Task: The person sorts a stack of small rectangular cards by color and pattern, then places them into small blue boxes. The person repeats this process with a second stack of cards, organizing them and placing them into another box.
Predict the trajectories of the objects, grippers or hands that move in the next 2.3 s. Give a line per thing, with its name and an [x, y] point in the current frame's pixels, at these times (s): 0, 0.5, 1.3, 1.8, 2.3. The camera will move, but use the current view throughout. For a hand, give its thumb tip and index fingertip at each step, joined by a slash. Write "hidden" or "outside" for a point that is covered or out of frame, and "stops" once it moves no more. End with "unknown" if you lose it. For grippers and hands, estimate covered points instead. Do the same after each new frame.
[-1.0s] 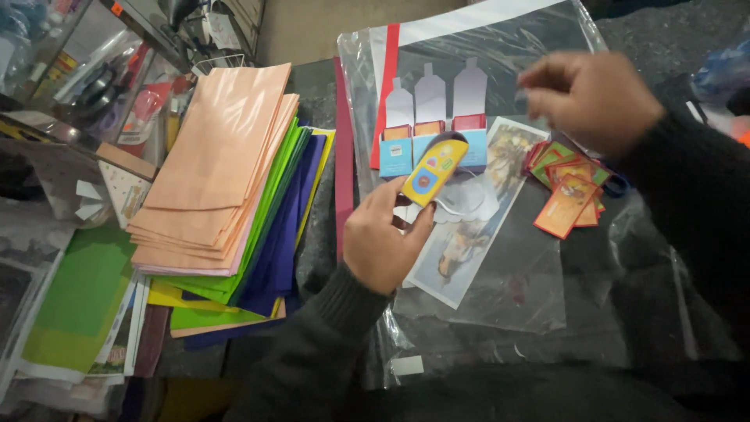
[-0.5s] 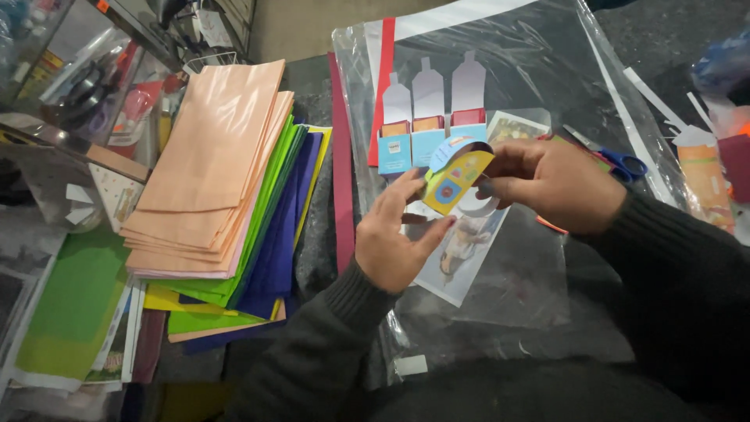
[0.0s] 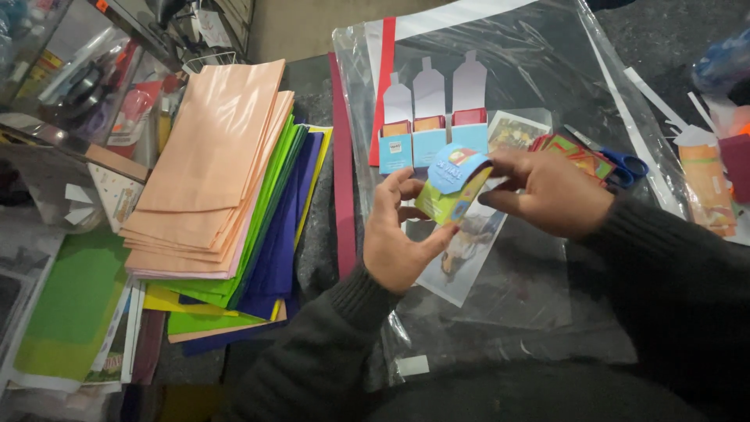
green and yellow card box: [452, 191] [467, 207] [477, 232] [479, 239] [473, 234]
left hand: [457, 229]/[411, 169] [457, 244]/[442, 188] [478, 279]/[450, 183] [474, 276]/[473, 189] [472, 269]/[463, 188]
right hand: [485, 203]/[464, 174] [505, 217]/[478, 155] [509, 174]/[491, 162] [494, 177]/[503, 163] [481, 230]/[472, 201]

